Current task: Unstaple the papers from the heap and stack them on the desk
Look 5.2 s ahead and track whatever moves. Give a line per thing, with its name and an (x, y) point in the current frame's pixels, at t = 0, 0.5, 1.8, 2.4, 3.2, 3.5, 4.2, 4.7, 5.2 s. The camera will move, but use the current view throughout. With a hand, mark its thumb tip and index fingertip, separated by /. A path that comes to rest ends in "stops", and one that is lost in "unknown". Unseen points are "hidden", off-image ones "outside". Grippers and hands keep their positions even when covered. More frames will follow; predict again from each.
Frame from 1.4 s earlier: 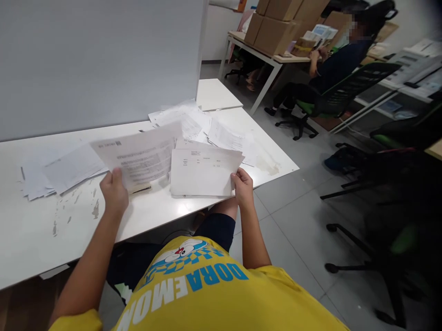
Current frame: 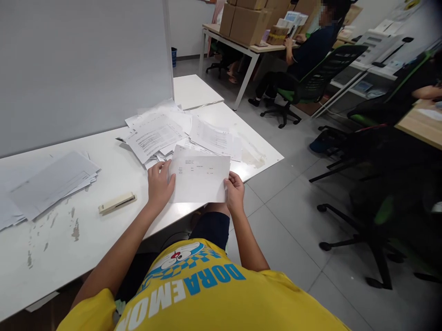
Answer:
sparsely printed paper set: (200, 177) (188, 176) (166, 207) (165, 212) (169, 209) (168, 209) (169, 202) (89, 185) (52, 188)
left hand: (173, 175)/(171, 162) (154, 172)/(151, 171) (124, 211)/(108, 200) (124, 219)/(132, 197) (130, 217)/(138, 199) (125, 220)/(127, 200) (138, 221)/(139, 203) (65, 203)/(63, 196) (67, 204)/(51, 199)
right hand: (225, 179)/(226, 172) (220, 169)/(224, 162) (194, 195)/(194, 185) (191, 200)/(191, 191) (191, 198)/(191, 191) (192, 197)/(191, 191) (201, 188)/(202, 181) (192, 182)/(192, 173) (199, 171)/(196, 163)

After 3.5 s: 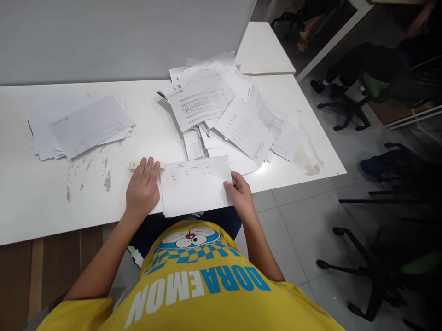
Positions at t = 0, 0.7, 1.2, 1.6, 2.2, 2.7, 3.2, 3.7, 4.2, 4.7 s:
sparsely printed paper set: (196, 186) (208, 183) (126, 137) (86, 128) (80, 124) stops
densely printed paper with corner code: (200, 99) (200, 99) (200, 99) (200, 99) (200, 99) (204, 94) (224, 152) (214, 187) (222, 163) (210, 178)
white printed form: (244, 130) (244, 130) (244, 130) (238, 132) (242, 134) (249, 142) hidden hidden hidden hidden
left hand: (152, 183)/(160, 164) (170, 192)/(170, 171) (98, 149)/(95, 140) (98, 149)/(82, 138) (88, 144)/(53, 128) (191, 129)/(197, 104) (200, 183)/(213, 163) (196, 201)/(217, 193) (192, 202)/(163, 180) (181, 168)/(159, 142)
right hand: (226, 182)/(225, 174) (246, 178)/(246, 168) (235, 167)/(236, 155) (240, 155)/(238, 144) (249, 157)/(245, 145) (264, 163)/(267, 142) (230, 177)/(221, 171) (254, 192)/(257, 185) (249, 184)/(248, 178) (242, 178)/(240, 177)

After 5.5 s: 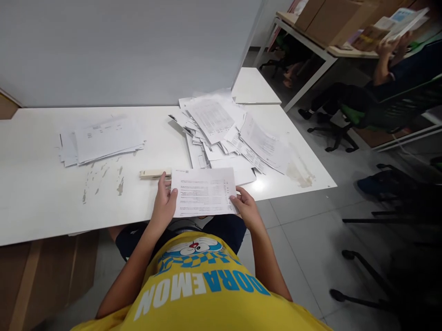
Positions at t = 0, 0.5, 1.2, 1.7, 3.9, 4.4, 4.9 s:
densely printed paper with corner code: (203, 192) (199, 190) (197, 191) (196, 190) (110, 139) stops
paper set with printed table: (265, 143) (265, 143) (265, 143) (265, 143) (274, 142) (273, 141) (230, 155)
left hand: (175, 187)/(166, 172) (168, 194)/(166, 182) (162, 185)/(164, 169) (160, 182)/(167, 170) unknown
right hand: (229, 194)/(228, 188) (225, 190)/(223, 185) (223, 192)/(219, 188) (223, 191)/(218, 188) (250, 134)/(250, 135) (248, 137)/(247, 137) (217, 180)/(212, 173)

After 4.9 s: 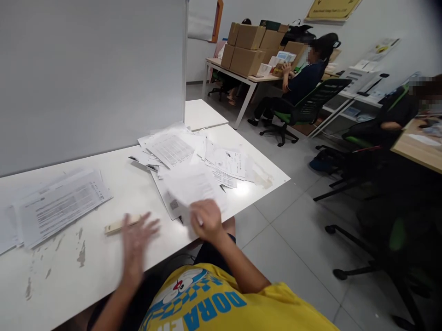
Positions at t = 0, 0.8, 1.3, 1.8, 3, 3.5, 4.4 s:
paper set with printed table: (193, 188) (170, 232) (181, 230) (176, 230) (177, 232) (179, 233) (174, 230)
right hand: (191, 214)/(185, 209) (201, 220)/(200, 212) (203, 215)/(203, 209) (198, 212)/(198, 206) (197, 217)/(195, 211) (199, 217)/(197, 212) (194, 214)/(192, 208)

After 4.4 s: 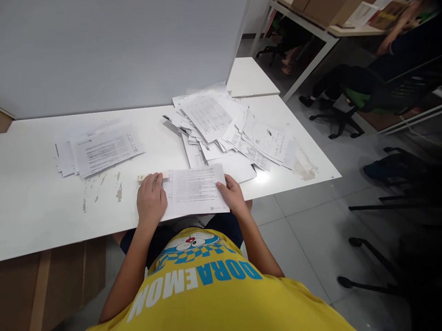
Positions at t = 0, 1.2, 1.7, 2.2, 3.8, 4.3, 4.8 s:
paper set with printed table: (195, 191) (207, 194) (106, 140) (101, 142) (104, 146) stops
paper set with handwritten scribbles: (266, 139) (266, 139) (266, 139) (278, 147) (278, 144) (274, 145) (273, 148)
left hand: (161, 188)/(164, 173) (153, 198)/(172, 179) (98, 157)/(70, 147) (99, 158)/(91, 155) unknown
right hand: (217, 181)/(216, 176) (247, 179)/(247, 164) (239, 149)/(242, 139) (255, 141)/(275, 143) (253, 137)/(250, 134) (252, 138)/(249, 136) (251, 139)/(247, 139)

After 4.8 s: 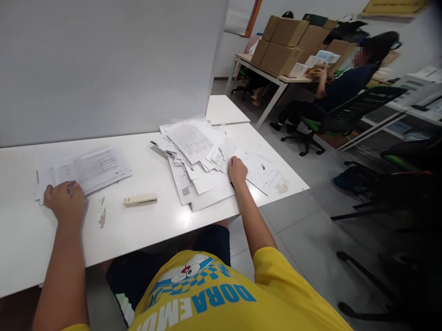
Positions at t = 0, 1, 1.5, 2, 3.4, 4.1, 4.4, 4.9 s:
paper set with handwritten scribbles: (251, 167) (156, 221) (157, 223) (174, 217) (184, 210) (194, 223) (199, 222) (98, 175)
left hand: (78, 184)/(74, 184) (137, 237)/(137, 230) (127, 238)/(127, 224) (146, 230)/(132, 213) (150, 207)/(155, 198) (152, 211)/(156, 198) (160, 240)/(162, 212) (86, 184)/(71, 180)
right hand: (232, 161)/(230, 160) (163, 245)/(146, 256) (188, 209)/(188, 196) (201, 201)/(201, 203) (205, 199)/(206, 200) (214, 205)/(212, 204) (223, 201)/(221, 201) (235, 170)/(241, 162)

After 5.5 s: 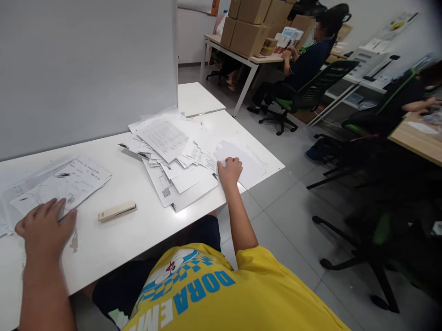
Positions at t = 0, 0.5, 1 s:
paper set with handwritten scribbles: (62, 187) (53, 190) (53, 190)
blank white paper: (240, 163) (242, 167) (247, 177)
left hand: (75, 208)/(64, 201) (60, 212)/(56, 205) (60, 214)/(59, 207)
right hand: (221, 161)/(225, 160) (224, 162)/(226, 161) (226, 175)/(229, 175)

